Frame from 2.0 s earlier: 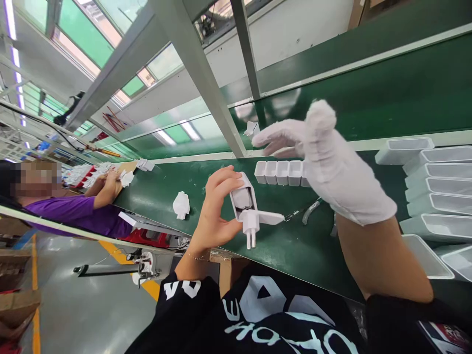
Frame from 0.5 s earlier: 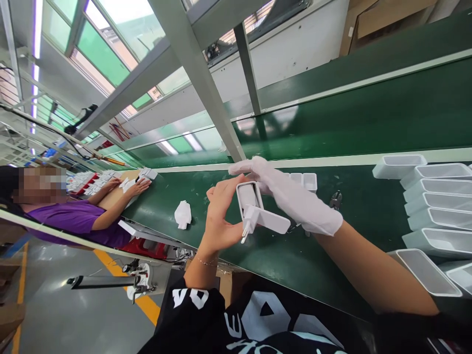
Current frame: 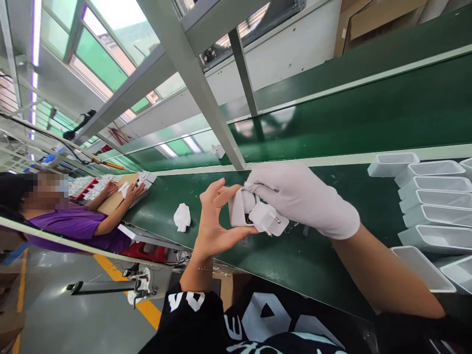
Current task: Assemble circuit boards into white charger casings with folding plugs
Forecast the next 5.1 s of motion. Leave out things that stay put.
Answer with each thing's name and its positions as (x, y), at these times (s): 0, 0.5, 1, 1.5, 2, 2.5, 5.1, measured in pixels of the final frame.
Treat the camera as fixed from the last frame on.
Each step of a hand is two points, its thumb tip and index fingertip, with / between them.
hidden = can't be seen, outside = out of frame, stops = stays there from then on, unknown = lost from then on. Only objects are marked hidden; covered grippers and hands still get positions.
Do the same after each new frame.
white charger with plug lid: (245, 208) (243, 215) (242, 218) (243, 211) (245, 206) (237, 176) hidden
left hand: (260, 236)/(224, 183) (254, 226)/(229, 193) (246, 219)/(220, 215) (250, 220)/(216, 225) (246, 209)/(210, 200) (232, 180)/(231, 159) (242, 200)/(238, 189)
right hand: (251, 185)/(254, 199) (247, 200)/(245, 198) (239, 193)/(232, 200) (233, 216)/(220, 192) (240, 193)/(219, 197) (345, 128)/(278, 129) (394, 87)/(333, 82)

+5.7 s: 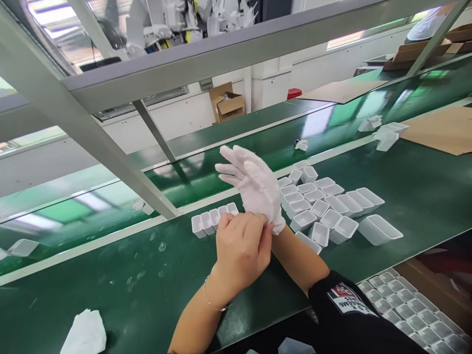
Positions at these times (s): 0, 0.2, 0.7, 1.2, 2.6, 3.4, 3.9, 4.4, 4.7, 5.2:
white charger casing: (198, 226) (198, 226) (198, 226) (198, 226) (198, 226) (198, 226) (198, 226) (198, 226) (198, 226) (180, 212)
circuit board with wired plug lid: (302, 146) (302, 146) (302, 146) (302, 146) (302, 146) (244, 164) (234, 168) (227, 169) (222, 170) (192, 183)
left hand: (264, 222)/(268, 235) (274, 235)/(272, 249) (241, 204)/(243, 214) (246, 217)/(247, 231) (265, 231)/(260, 250) (188, 256)/(196, 231) unknown
right hand: (245, 159)/(233, 149) (255, 150)/(245, 131) (230, 173)/(269, 133) (235, 170)/(248, 186) (281, 149)/(242, 128) (209, 146)/(214, 145) (231, 164)/(237, 164) unknown

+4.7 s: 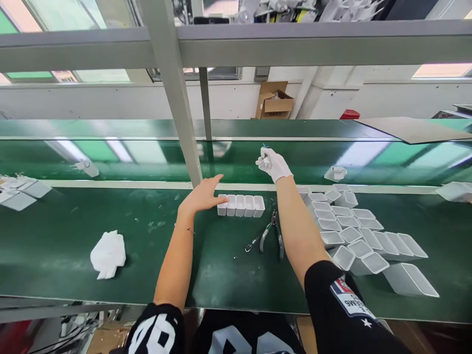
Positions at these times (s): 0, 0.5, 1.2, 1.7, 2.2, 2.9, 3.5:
white charger casing: (223, 206) (218, 183) (227, 190) (227, 192) (229, 192) (234, 190) (236, 190)
circuit board with wired plug lid: (263, 161) (260, 157) (251, 189) (248, 190) (246, 191) (251, 189) (254, 188)
left hand: (228, 199)/(224, 180) (221, 197)/(217, 177) (227, 198)/(244, 163) (229, 199)/(247, 168) (232, 199)/(253, 169) (234, 196)/(253, 169) (237, 197)/(256, 169)
right hand: (260, 149)/(258, 152) (246, 166)/(255, 152) (257, 203)/(262, 207) unknown

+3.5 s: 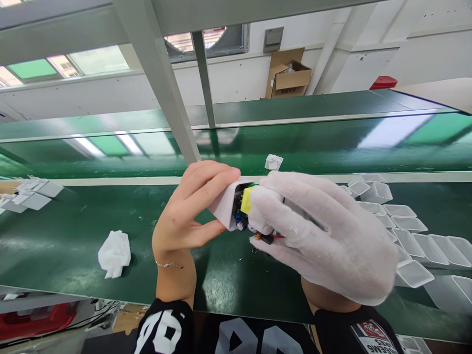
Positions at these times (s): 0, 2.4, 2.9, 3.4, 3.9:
white charger casing: (227, 206) (248, 203) (252, 199) stops
circuit board with wired plug lid: (249, 207) hidden (266, 201) stops
left hand: (233, 208)/(254, 176) (255, 210)/(269, 183) (263, 222)/(267, 178) (256, 204)/(269, 180) (263, 217)/(265, 175)

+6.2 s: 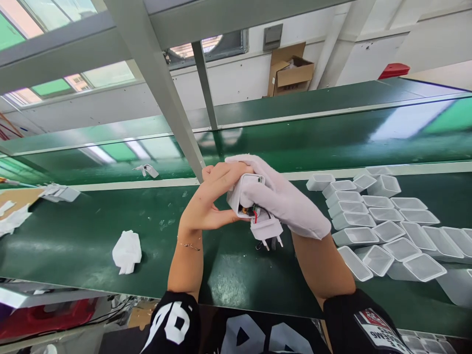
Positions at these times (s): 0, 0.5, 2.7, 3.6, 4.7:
white charger casing: (244, 196) (245, 197) (206, 232) (204, 229) (228, 186)
circuit board with wired plug lid: (251, 202) (253, 202) (210, 233) (206, 231) (235, 193)
left hand: (258, 222)/(261, 173) (259, 228)/(259, 176) (209, 247)/(199, 222) (213, 241)/(206, 218) (234, 197)/(237, 180)
right hand: (236, 187)/(222, 166) (239, 201)/(225, 169) unknown

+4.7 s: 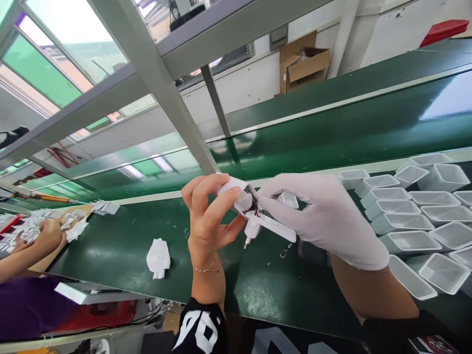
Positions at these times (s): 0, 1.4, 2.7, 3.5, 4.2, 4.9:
white charger casing: (239, 196) (252, 201) (268, 207) (258, 210) (249, 198) (260, 204)
circuit board with wired plug lid: (248, 202) (260, 207) (269, 210) (259, 213) (253, 201) (264, 208)
left hand: (247, 205)/(246, 190) (259, 210)/(261, 196) (269, 220)/(268, 189) (264, 232)/(257, 187) (258, 225)/(246, 182) (262, 210)/(260, 189)
right hand: (261, 200)/(261, 212) (257, 201)/(280, 208) (277, 165)/(258, 173) (278, 173)/(242, 172) (261, 217)/(264, 225) (253, 198)/(238, 175)

